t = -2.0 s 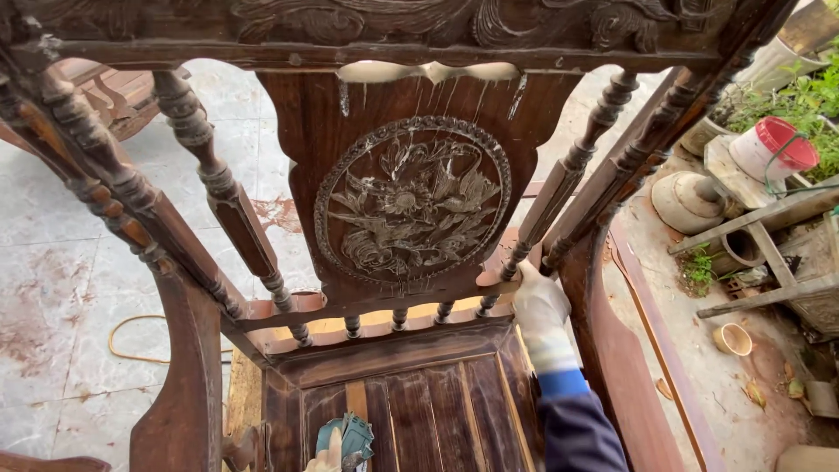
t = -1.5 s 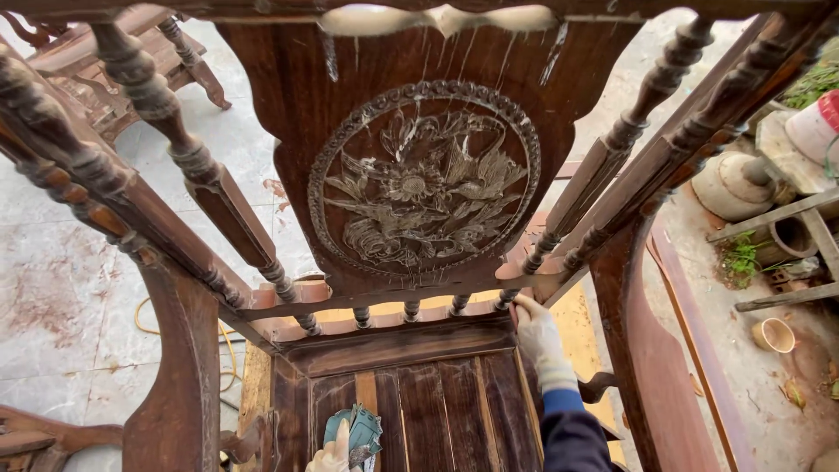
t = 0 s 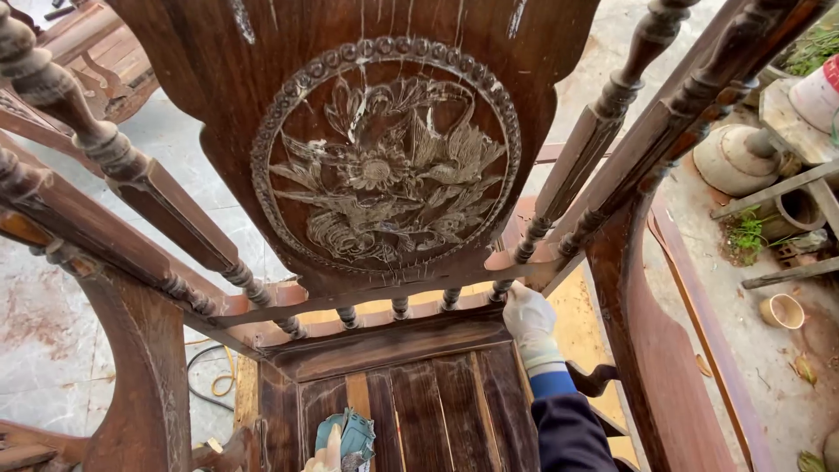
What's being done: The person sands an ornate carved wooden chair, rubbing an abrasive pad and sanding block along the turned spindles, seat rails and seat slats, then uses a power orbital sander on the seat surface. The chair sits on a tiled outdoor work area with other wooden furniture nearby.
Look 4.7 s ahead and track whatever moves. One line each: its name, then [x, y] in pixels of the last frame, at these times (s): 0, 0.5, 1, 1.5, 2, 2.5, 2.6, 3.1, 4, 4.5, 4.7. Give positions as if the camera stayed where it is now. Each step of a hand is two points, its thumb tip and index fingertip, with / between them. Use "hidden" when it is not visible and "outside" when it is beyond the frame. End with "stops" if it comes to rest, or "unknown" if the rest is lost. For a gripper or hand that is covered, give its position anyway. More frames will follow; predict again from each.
reddish-brown sanding block: [509, 288] [503, 297] [502, 307] [454, 380] [452, 361] [330, 379] [407, 360] [358, 368] [271, 381] [307, 383] [388, 367]
teal and grey sandpaper pieces: hidden [344, 432] [345, 441] [353, 446] stops
right hand: [507, 291]/[502, 287] [503, 306]/[497, 293] [507, 310]/[502, 299] [462, 381]/[454, 360] [466, 370]/[457, 358] [371, 372]/[352, 365] [433, 356]/[411, 351] [416, 357]/[396, 352] [323, 379]/[295, 369] [343, 377]/[321, 369] [415, 360]/[391, 357]

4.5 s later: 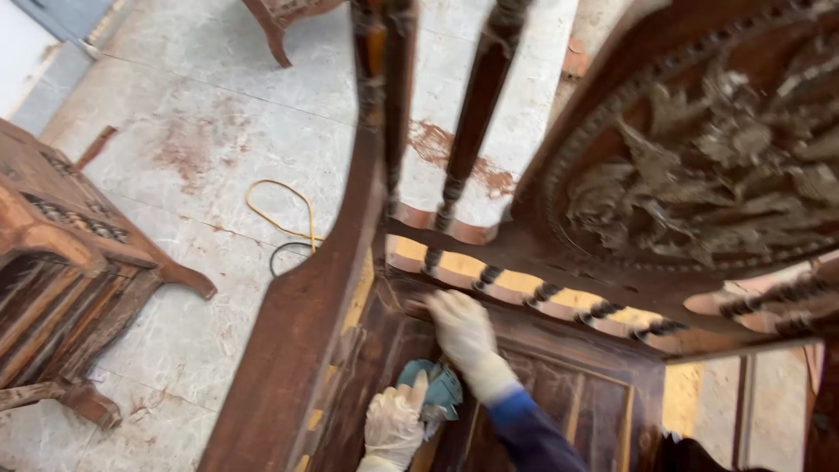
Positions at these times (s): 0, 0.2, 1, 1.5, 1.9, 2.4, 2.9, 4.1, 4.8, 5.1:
reddish-brown sanding block: [417, 305] [502, 330] hidden hidden [666, 377] [565, 345] [362, 341] [496, 319] [577, 334] [469, 303]
teal and grey sandpaper pieces: [431, 388] [428, 388] [424, 388] [425, 385] [426, 380] [424, 392] [428, 438] [436, 453] [425, 450] [419, 453]
left hand: [413, 408]/[423, 370] [409, 410]/[421, 370] [406, 410]/[420, 371] [409, 403]/[421, 369] [406, 403]/[419, 362] [432, 414]/[417, 376] [420, 464]/[421, 428] outside/[424, 434] outside/[415, 432] outside/[413, 434]
right hand: [450, 317]/[435, 300] [530, 337]/[511, 322] [524, 352]/[514, 338] [547, 356]/[541, 345] [645, 379]/[646, 384] [573, 359]/[571, 352] [389, 356]/[371, 331] [501, 325]/[494, 309] [575, 342]/[569, 330] [503, 319]/[489, 302]

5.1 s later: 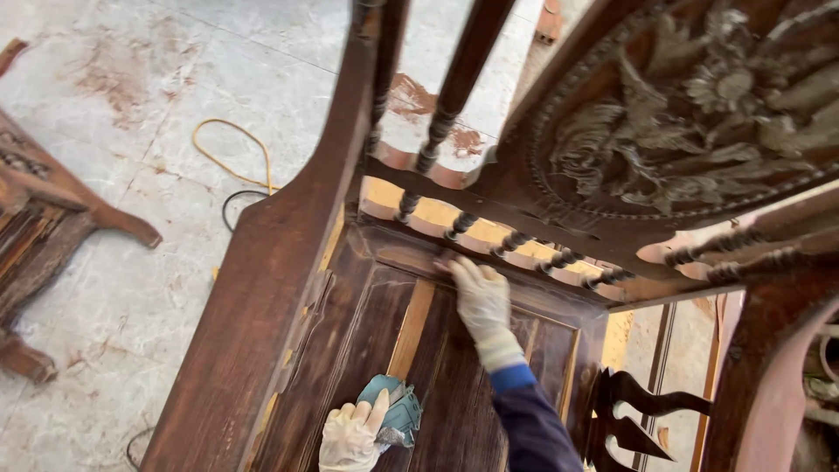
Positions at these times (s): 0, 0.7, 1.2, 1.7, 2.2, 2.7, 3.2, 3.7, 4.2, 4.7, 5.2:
reddish-brown sanding block: [444, 266] [611, 315] [530, 298] [525, 379] [527, 382] [544, 396] [544, 396] [544, 396] [544, 396] [544, 396] [510, 345]
teal and grey sandpaper pieces: [391, 409] [386, 413] [394, 414] [397, 401] [411, 403] [430, 427] [407, 460] [394, 423] outside [409, 416] [407, 364]
left hand: [375, 440]/[385, 393] [382, 448]/[383, 396] [386, 444]/[391, 390] [365, 411]/[362, 386] [407, 408]/[406, 386] [414, 445]/[428, 427] [393, 464]/[404, 457] [383, 438]/[339, 396] [416, 467]/[405, 434] [428, 451]/[427, 421] [410, 399]/[413, 360]
right hand: [476, 282]/[463, 265] [590, 327]/[597, 322] [530, 308]/[531, 298] [521, 395]/[523, 375] [525, 396]/[530, 374] [445, 455]/[445, 433] outside/[414, 438] [427, 450]/[413, 444] outside outside/[446, 458] [504, 351]/[506, 333]

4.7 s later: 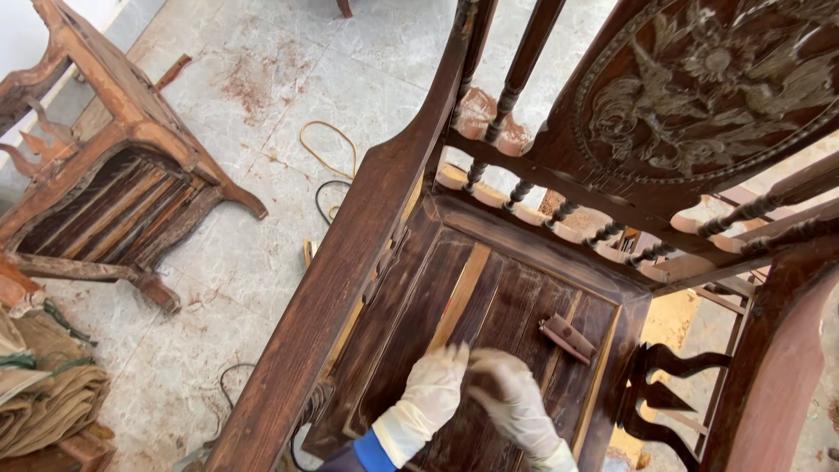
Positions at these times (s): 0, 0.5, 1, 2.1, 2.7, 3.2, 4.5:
reddish-brown sanding block: [566, 338] [543, 304] [547, 280] [522, 316] [511, 276] [503, 264] [493, 253]
teal and grey sandpaper pieces: [446, 347] [449, 311] [447, 315] [447, 315] [447, 313] [451, 318] [442, 319]
left hand: [459, 377]/[461, 355] [448, 340]/[455, 307] [445, 347]/[455, 306] [442, 347]/[452, 305] [445, 344]/[452, 303] [453, 351]/[457, 310] [440, 348]/[448, 311]
right hand: [471, 392]/[475, 373] [537, 313]/[541, 297] [542, 287]/[542, 272] [533, 330]/[532, 306] [516, 288]/[511, 269] [508, 275]/[503, 257] [513, 273]/[504, 256]

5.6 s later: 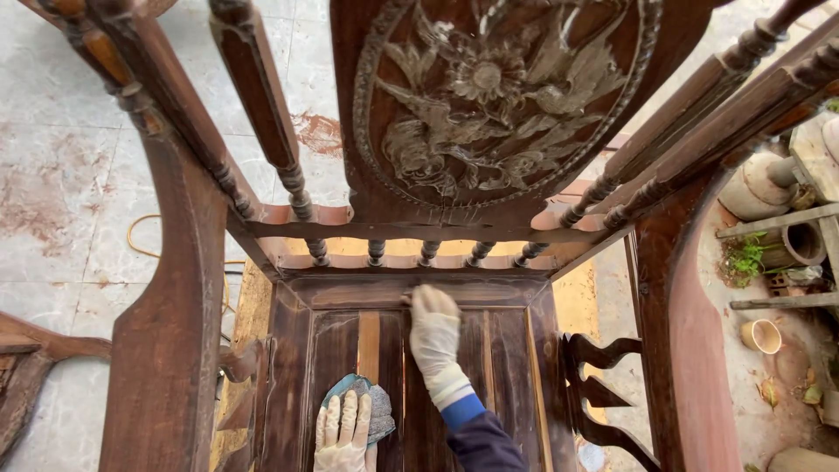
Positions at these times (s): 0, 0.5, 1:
reddish-brown sanding block: [409, 299] [445, 288] hidden
right hand: [441, 297]/[433, 293] [470, 295]/[465, 286] [298, 318]/[279, 306]

